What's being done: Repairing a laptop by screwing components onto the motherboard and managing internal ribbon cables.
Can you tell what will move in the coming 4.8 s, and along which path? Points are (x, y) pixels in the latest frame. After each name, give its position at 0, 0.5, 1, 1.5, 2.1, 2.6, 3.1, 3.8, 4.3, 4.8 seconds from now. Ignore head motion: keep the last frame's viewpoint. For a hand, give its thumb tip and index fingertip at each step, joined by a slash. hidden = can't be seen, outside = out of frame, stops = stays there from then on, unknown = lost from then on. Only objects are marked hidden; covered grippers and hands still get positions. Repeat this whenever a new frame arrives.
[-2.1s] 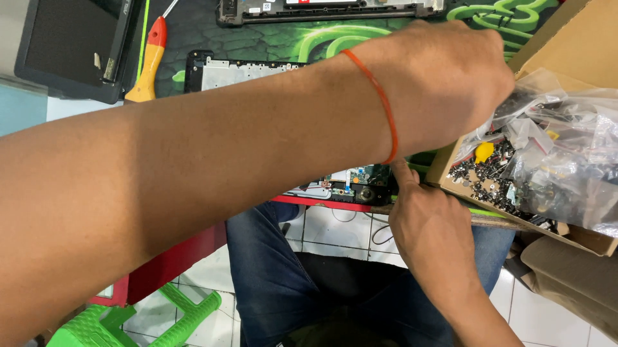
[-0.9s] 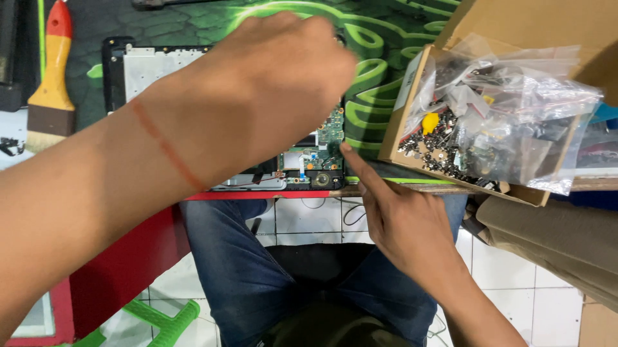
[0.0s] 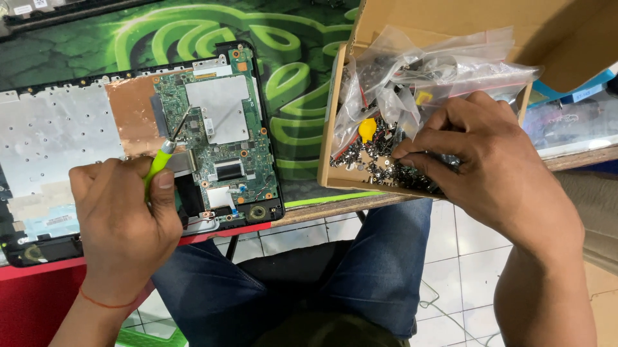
green-handled screwdriver: (163, 156) (158, 159) (156, 160) (230, 291) outside outside (228, 229) hidden hidden hidden
tiny screw: hidden hidden hidden (415, 253) (350, 343) (333, 291) hidden hidden hidden hidden
left hand: (163, 171)/(153, 169) (162, 177)/(144, 175) (160, 172)/(153, 170) (218, 275)/(201, 287) outside outside (226, 242)/(200, 264) (255, 240)/(263, 243) (268, 212)/(286, 222) (257, 214)/(265, 241)
right hand: (405, 156)/(395, 152) (377, 161)/(372, 156) (372, 157)/(379, 158) (419, 252)/(404, 258) outside/(344, 340) (339, 293)/(327, 291) (291, 235)/(277, 213) (306, 228)/(299, 221) (312, 222)/(309, 221) (319, 220)/(311, 221)

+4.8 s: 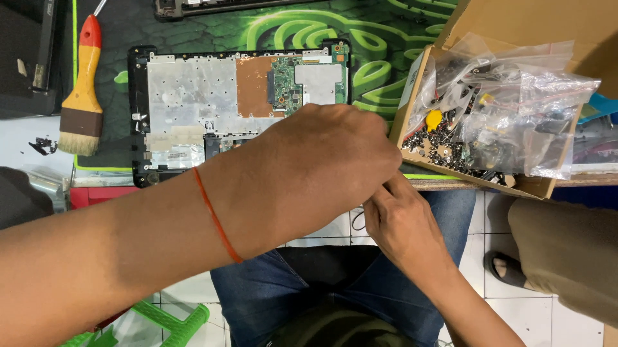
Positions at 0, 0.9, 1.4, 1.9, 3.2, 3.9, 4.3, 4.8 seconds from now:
green-handled screwdriver: hidden hidden hidden (299, 169) (311, 167) (325, 152) (325, 169) (325, 159)
left hand: (339, 165)/(344, 185) (353, 178)/(354, 192) (317, 136)/(319, 186) (289, 176)/(292, 165) (310, 166)/(323, 148) (321, 160)/(329, 144) (311, 164)/(322, 157) (311, 165)/(321, 154)
right hand: (377, 194)/(370, 193) (378, 201)/(387, 208) (365, 189)/(357, 176) (350, 182)/(336, 150) (339, 172)/(338, 132) (333, 165)/(344, 145) (342, 169)/(349, 146) (325, 170)/(346, 163)

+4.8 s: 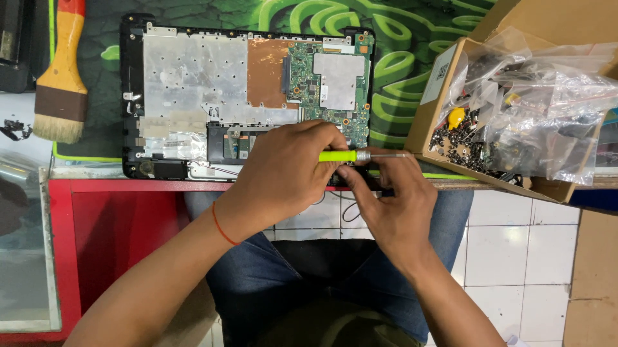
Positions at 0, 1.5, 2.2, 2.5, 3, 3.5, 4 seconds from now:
green-handled screwdriver: (341, 156) (342, 188) (358, 194) (330, 166) (359, 150) (327, 133) (148, 163)
left hand: (326, 163)/(337, 151) (328, 160)/(337, 146) (333, 172)/(346, 136) (317, 152)/(318, 160) (335, 137)/(330, 147) (326, 127)/(329, 126) (134, 131)/(149, 140)
right hand: (342, 168)/(365, 162) (356, 168)/(352, 146) (364, 178)/(358, 149) (358, 176)/(355, 150) (358, 176)/(349, 166) (360, 176)/(352, 160) (357, 173)/(354, 154)

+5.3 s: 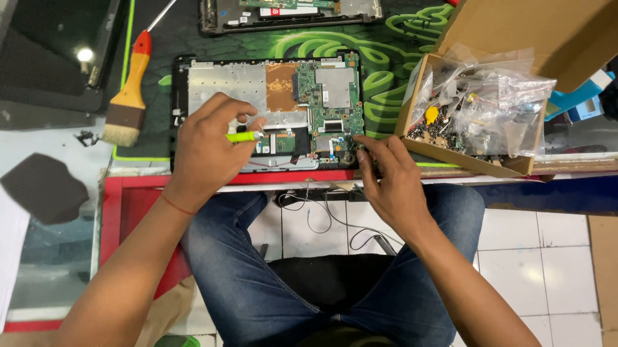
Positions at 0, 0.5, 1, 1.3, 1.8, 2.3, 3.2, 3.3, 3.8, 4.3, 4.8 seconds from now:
green-handled screwdriver: (243, 137) (270, 150) (269, 149) (272, 151) (270, 148) (277, 150) (278, 149) (278, 149) (281, 150) (291, 153) (256, 97)
left hand: (261, 122)/(255, 116) (280, 131)/(298, 122) (283, 139)/(284, 122) (281, 137)/(282, 122) (271, 143)/(279, 132) (284, 136)/(284, 126) (284, 137)/(283, 127) (283, 137)/(283, 128) (286, 137)/(285, 129) (289, 149)/(288, 139) (281, 99)/(257, 77)
right hand: (362, 153)/(354, 138) (334, 132)/(335, 117) (326, 140)/(323, 126) (315, 152)/(303, 126) (329, 138)/(311, 130) (325, 134)/(320, 125) (326, 134)/(320, 128) (327, 134)/(321, 128) (320, 141)/(313, 129) (318, 146)/(306, 129) (318, 144)/(306, 128)

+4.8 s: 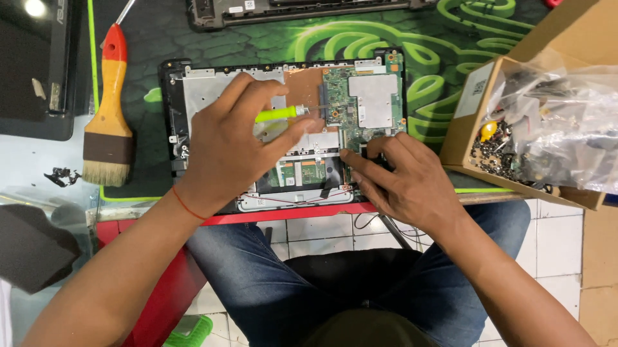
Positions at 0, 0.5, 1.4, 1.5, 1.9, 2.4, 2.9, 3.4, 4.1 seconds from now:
cardboard box of screws: (541, 127) (541, 127) (539, 116) (528, 114) (527, 95) (546, 106) stops
left hand: (316, 124)/(284, 96) (299, 112)/(280, 109) (485, 170)/(484, 176) (488, 178)/(477, 170) (498, 132)/(497, 124) outside outside outside outside
right hand: (357, 171)/(344, 153) (373, 162)/(363, 147) outside outside (617, 174)/outside (616, 176)/outside (616, 182)/outside (615, 183)/outside outside

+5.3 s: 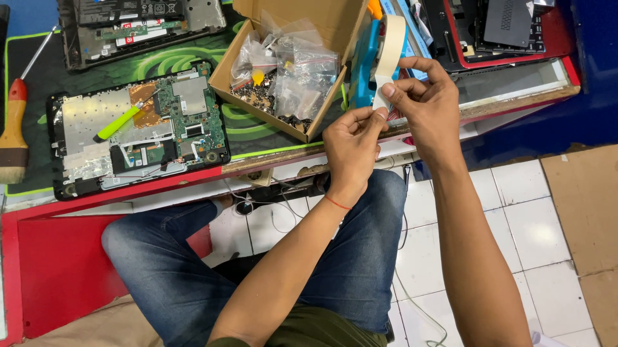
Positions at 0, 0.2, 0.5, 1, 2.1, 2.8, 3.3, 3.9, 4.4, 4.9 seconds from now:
blue tape dispenser: (377, 60) (376, 60) (377, 62) (374, 59) (375, 60) (373, 60) (361, 85) (361, 85) hidden hidden
small piece of white tape: hidden hidden hidden hidden (377, 106) (367, 107) (310, 174) (167, 163) (162, 133) (156, 130)
left hand: (385, 111)/(384, 112) (383, 108)/(385, 113) (385, 107)/(385, 113) (383, 111)/(380, 118) (380, 109)/(377, 127) (370, 111)/(368, 123) (308, 178)/(312, 183) (153, 178)/(156, 160) (120, 144)/(120, 134) (139, 140)/(143, 125)
right hand: (384, 85)/(400, 64) (378, 87)/(399, 67) (380, 88)/(404, 68) (377, 90)/(402, 73) (376, 92)/(401, 74) (374, 93)/(399, 78) (362, 92)/(397, 89) (182, 167)/(187, 166) (164, 131)/(175, 140) (169, 129)/(176, 139)

